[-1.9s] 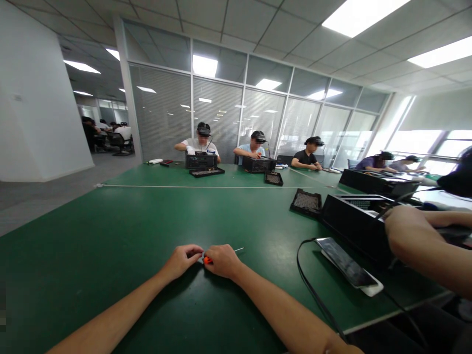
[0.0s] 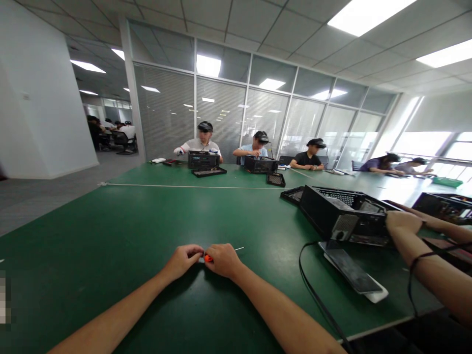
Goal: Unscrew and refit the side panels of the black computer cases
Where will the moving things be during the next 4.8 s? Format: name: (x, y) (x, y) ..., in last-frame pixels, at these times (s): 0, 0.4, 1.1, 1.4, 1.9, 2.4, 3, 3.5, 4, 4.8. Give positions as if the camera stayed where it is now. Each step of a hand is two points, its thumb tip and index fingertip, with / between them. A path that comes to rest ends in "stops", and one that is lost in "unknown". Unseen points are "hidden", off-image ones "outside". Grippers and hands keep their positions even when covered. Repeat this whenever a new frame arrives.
orange-handled screwdriver: (213, 258) (213, 257) (217, 259) (237, 289) (261, 333) outside (271, 226) (243, 239) (209, 273) (245, 253)
black computer case with silver power supply: (345, 214) (345, 214) (345, 214) (345, 214) (242, 213) (213, 225) (185, 227) (167, 223) (161, 223) (150, 223)
black perforated case panel: (293, 196) (293, 196) (293, 196) (293, 196) (293, 196) (293, 196) (265, 217) (258, 239) (212, 277) (201, 291)
left hand: (202, 253)/(206, 254) (202, 253)/(205, 254) (201, 246)/(203, 243) (208, 231)/(210, 228) (246, 199)/(246, 198) (190, 198)/(194, 201) (149, 212)/(152, 207) (113, 196)/(115, 195) unknown
right hand: (206, 260)/(208, 257) (207, 260)/(208, 256) (210, 262)/(207, 252) (219, 301)/(223, 295) (259, 214)/(257, 215) (289, 237)/(283, 245) (264, 224)/(267, 222) (237, 241)/(241, 240) (203, 274)/(208, 266) (238, 251)/(244, 253)

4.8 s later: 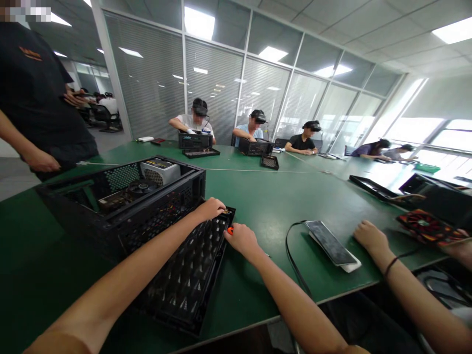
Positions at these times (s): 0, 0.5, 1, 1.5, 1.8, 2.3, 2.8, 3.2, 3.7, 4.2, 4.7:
orange-handled screwdriver: (233, 233) (255, 194) (238, 190) (237, 189) (236, 191) (235, 188) (236, 188) (234, 188) (233, 188) (233, 190) (239, 187)
black perforated case panel: (190, 267) (193, 266) (193, 266) (194, 266) (193, 267) (193, 266) (193, 266) (193, 266) (196, 271) (198, 269) (205, 253)
right hand: (227, 232)/(232, 233) (254, 188)/(254, 184) (236, 186)/(238, 185) (235, 186)/(236, 182) (234, 186)/(237, 183) (234, 184)/(234, 184) (233, 186)/(234, 183) (230, 186)/(232, 182) (231, 186)/(233, 185) (230, 185)/(231, 187) (234, 181)/(238, 184)

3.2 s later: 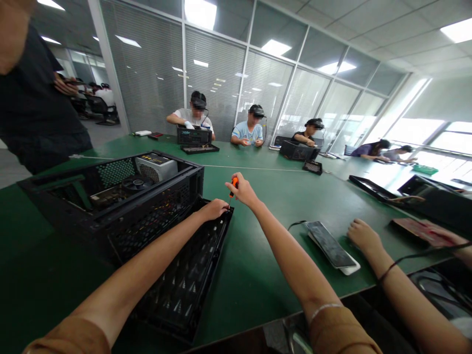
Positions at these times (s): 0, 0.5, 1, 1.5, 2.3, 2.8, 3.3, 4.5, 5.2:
orange-handled screwdriver: (233, 187) (232, 187) (232, 189) (238, 186) (216, 213) (201, 232) (192, 198) (188, 189) (206, 219)
black computer case with silver power supply: (120, 203) (120, 203) (120, 203) (120, 203) (104, 210) (148, 171) (162, 156) (160, 151) (160, 151)
black perforated case panel: (188, 268) (191, 273) (192, 273) (198, 260) (186, 226) (178, 200) (184, 170) (184, 164) (175, 174)
left hand: (228, 210)/(230, 212) (228, 210)/(230, 211) (227, 211)/(230, 212) (226, 210)/(228, 210) (70, 194)/(84, 187) (136, 158)/(141, 157) (149, 149)/(152, 147) (163, 174)/(167, 174) (183, 226)/(187, 223)

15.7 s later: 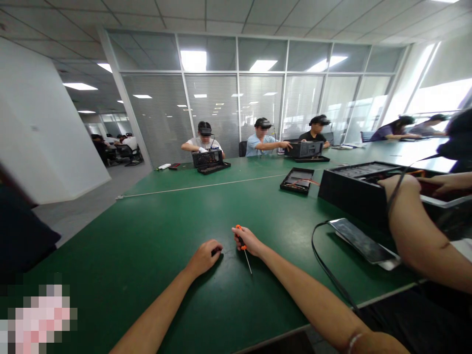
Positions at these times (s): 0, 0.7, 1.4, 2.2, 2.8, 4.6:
orange-handled screwdriver: (243, 244) (242, 245) (242, 244) (242, 245) (242, 246) (307, 339)
black computer case with orange cables: (372, 197) (372, 197) (372, 197) (372, 197) (372, 197) (270, 205)
left hand: (221, 252)/(223, 252) (220, 253)/(223, 253) (221, 253)/(223, 253) (222, 253)/(224, 253) (220, 254)/(222, 254) (254, 201)/(257, 198)
right hand: (233, 229)/(237, 236) (233, 230)/(236, 237) (233, 230)/(236, 237) (233, 230)/(236, 236) (232, 230)/(235, 237) outside

